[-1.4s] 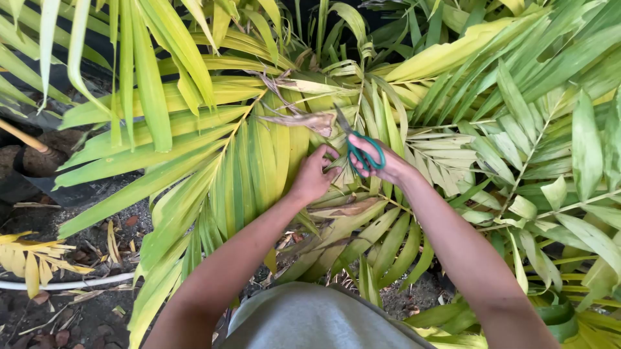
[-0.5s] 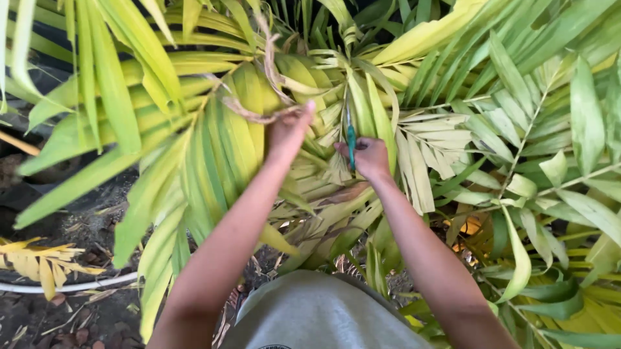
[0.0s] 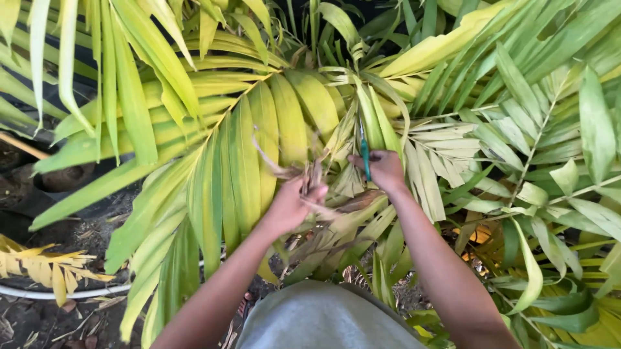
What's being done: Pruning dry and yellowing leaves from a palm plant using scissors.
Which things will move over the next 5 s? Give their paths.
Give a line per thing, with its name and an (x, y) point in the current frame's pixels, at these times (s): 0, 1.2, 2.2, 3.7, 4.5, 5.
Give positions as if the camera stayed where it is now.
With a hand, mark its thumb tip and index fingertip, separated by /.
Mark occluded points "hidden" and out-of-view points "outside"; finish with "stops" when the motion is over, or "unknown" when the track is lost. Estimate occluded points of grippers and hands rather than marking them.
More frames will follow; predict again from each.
green-handled scissors: (364, 145) (365, 145) (352, 155) (351, 147) (354, 138) (359, 143)
left hand: (325, 189)/(320, 200) (353, 167)/(344, 154) (346, 173)/(344, 159) (336, 174)/(329, 156) (350, 198)/(337, 201) (326, 85)/(324, 62)
right hand: (350, 159)/(361, 167) (355, 156)/(366, 166) (353, 158)/(352, 174) (343, 154)/(350, 164) (341, 150)/(350, 159) (349, 155)/(350, 159)

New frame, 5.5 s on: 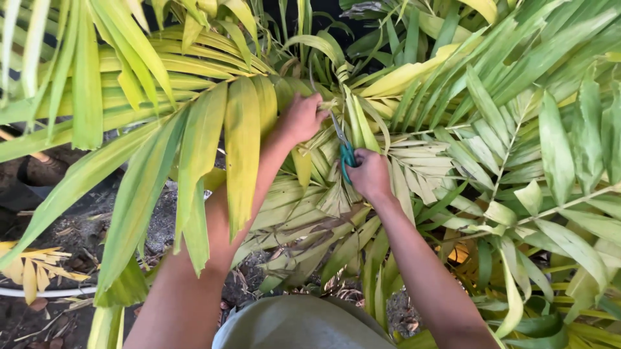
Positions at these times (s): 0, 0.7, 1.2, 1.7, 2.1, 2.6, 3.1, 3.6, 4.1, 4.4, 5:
green-handled scissors: (344, 148) (342, 156) (355, 151) (346, 135) (344, 121) (337, 98) (358, 100) (323, 100) (378, 113) (376, 123) (354, 119)
left hand: (328, 111)/(321, 110) (326, 126)/(329, 130) (322, 140)/(323, 135) (322, 142)/(323, 138) (323, 149)/(329, 142) (321, 156)/(332, 145) (318, 151)/(325, 143) (323, 161)/(324, 146) (303, 169)/(313, 130) (319, 137)/(314, 102) (299, 184)/(306, 135)
right hand: (341, 161)/(351, 165) (332, 172)/(344, 178) (358, 143)/(355, 169) (342, 134)/(347, 150) (336, 132)/(339, 136) (324, 116)/(333, 116) (340, 116)/(348, 118) (322, 123)/(328, 119) (355, 131)/(363, 131) (357, 141)/(365, 143) (345, 137)/(350, 129)

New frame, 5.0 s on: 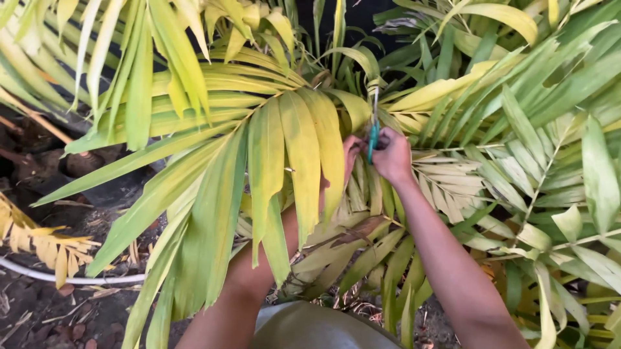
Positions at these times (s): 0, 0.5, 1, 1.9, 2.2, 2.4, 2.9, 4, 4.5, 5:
green-handled scissors: (374, 129) (415, 150) (420, 230) (414, 283) (392, 277) (380, 276) (366, 263) (307, 291) (302, 287) (315, 318)
flat brown leaf strip: (357, 231) (357, 231) (357, 231) (357, 231) (340, 219) (331, 214) (271, 265) (214, 338) (162, 343) hidden
left hand: (332, 185)/(338, 140) (334, 156)/(342, 138) (359, 202)/(366, 195) (318, 270)/(320, 265) (349, 210)/(342, 182) (337, 202)/(332, 196) (272, 236)/(274, 239) (237, 305)/(238, 298) (205, 312)/(209, 298) outside
right hand: (364, 146)/(369, 139) (390, 166)/(393, 162) (390, 227)/(392, 223) (388, 285)/(391, 283) (399, 278)/(372, 286) (379, 282)/(365, 291) (369, 262)/(357, 280) (299, 299)/(312, 308) (295, 295)/(298, 303) (299, 319)/(300, 335)

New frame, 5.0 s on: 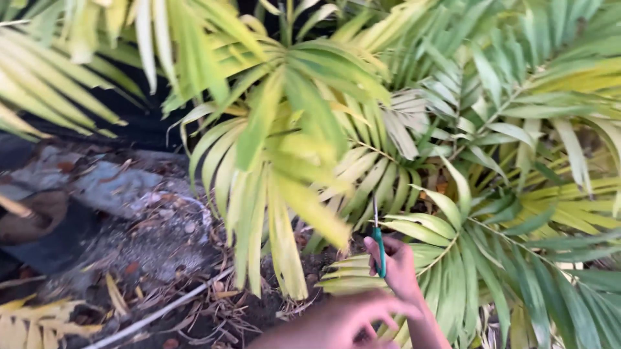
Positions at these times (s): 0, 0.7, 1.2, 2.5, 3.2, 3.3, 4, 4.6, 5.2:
green-handled scissors: (377, 237) (424, 209) (445, 165) (386, 5) (377, 4) (377, 4) (383, 11) outside outside
left hand: (385, 340)/(404, 308) (350, 45)/(353, 35) (329, 79)/(313, 70) outside outside outside outside outside outside
right hand: (367, 240)/(369, 256) (415, 216)/(421, 226) (436, 172)/(441, 178) outside/(382, 22) outside/(373, 23) outside/(374, 22) (383, 6)/(381, 27) outside/(377, 9) outside

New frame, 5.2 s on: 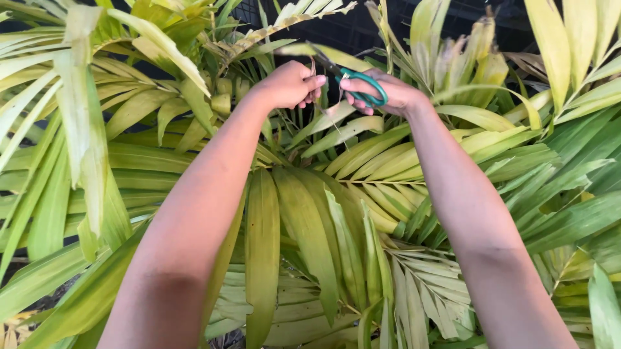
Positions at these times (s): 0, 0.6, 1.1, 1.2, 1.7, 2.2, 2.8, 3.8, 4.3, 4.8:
green-handled scissors: (349, 78) (360, 78) (392, 127) (393, 127) (342, 102) (405, 87) (460, 105) (423, 103) (440, 117) (426, 110)
long yellow-green leaflet: (320, 52) (316, 43) (352, 35) (352, 34) (319, 69) (356, 37) stops
withered yellow-brown frond tip: (461, 58) (461, 58) (461, 58) (461, 58) (461, 58) (461, 58) (477, 42) (432, 53) (417, 77) (435, 78)
left hand: (325, 80)/(315, 98) (276, 111)/(259, 89) (310, 7)/(313, 21) (307, 11)/(311, 18) (314, 63)/(314, 66) (330, 106)/(324, 89) (441, 46)/(431, 32) (392, 50)/(397, 54) (375, 62)/(379, 64) (386, 62)/(388, 63)
right hand: (343, 83)/(352, 101) (355, 82)/(357, 104) (387, 128)/(388, 149) (388, 129)/(389, 150) (341, 101)/(337, 128) (396, 88)/(391, 109) (482, 87)/(442, 126) (430, 93)/(418, 120) (451, 110)/(427, 146) (437, 98)/(418, 132)

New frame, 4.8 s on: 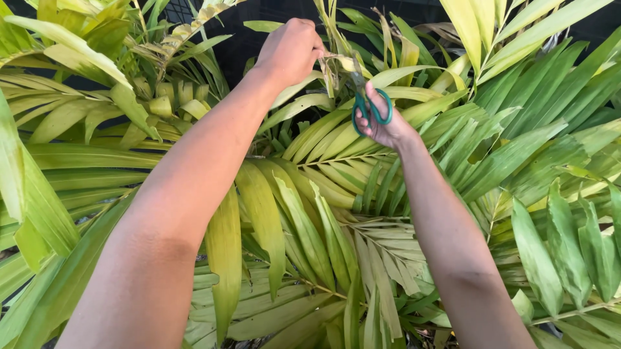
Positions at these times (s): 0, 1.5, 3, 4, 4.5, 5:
green-handled scissors: (364, 95) (425, 90) (429, 85) (424, 82) (419, 86) (413, 103)
withered yellow-brown frond tip: (336, 62) (407, 26) (418, 35) (416, 38) (410, 60) (400, 65)
left hand: (319, 52)/(321, 53) (389, 14)/(394, 9) (404, 31)/(409, 25) (406, 40)/(408, 41) (399, 47)/(402, 49) (390, 54)/(394, 57)
right hand: (371, 83)/(360, 117) (451, 70)/(416, 118) (454, 63)/(419, 108) (432, 68)/(418, 101) (440, 66)/(408, 110) (443, 87)/(409, 130)

